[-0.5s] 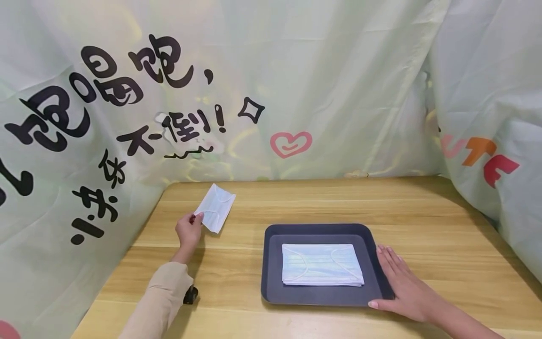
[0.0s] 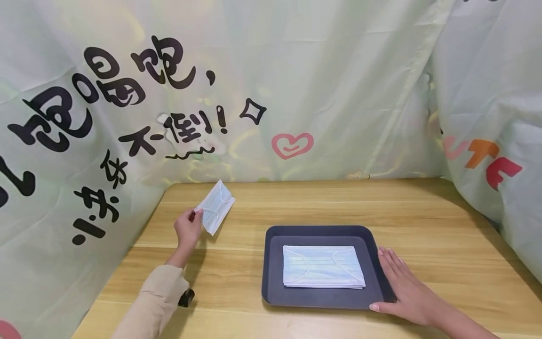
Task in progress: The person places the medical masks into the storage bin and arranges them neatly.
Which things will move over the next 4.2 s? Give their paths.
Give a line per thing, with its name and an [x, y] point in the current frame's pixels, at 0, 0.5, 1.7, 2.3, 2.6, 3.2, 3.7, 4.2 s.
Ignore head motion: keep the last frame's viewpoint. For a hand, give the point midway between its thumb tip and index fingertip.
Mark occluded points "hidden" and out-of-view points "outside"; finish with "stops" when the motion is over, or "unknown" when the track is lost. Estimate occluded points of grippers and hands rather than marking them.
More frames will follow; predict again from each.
light blue medical mask: [216, 207] [222, 204] [261, 222] [287, 245] [297, 249] [324, 261] stops
left hand: [203, 212] [210, 207] [235, 216] [260, 237] [270, 239] [299, 247] [297, 252] [293, 250]

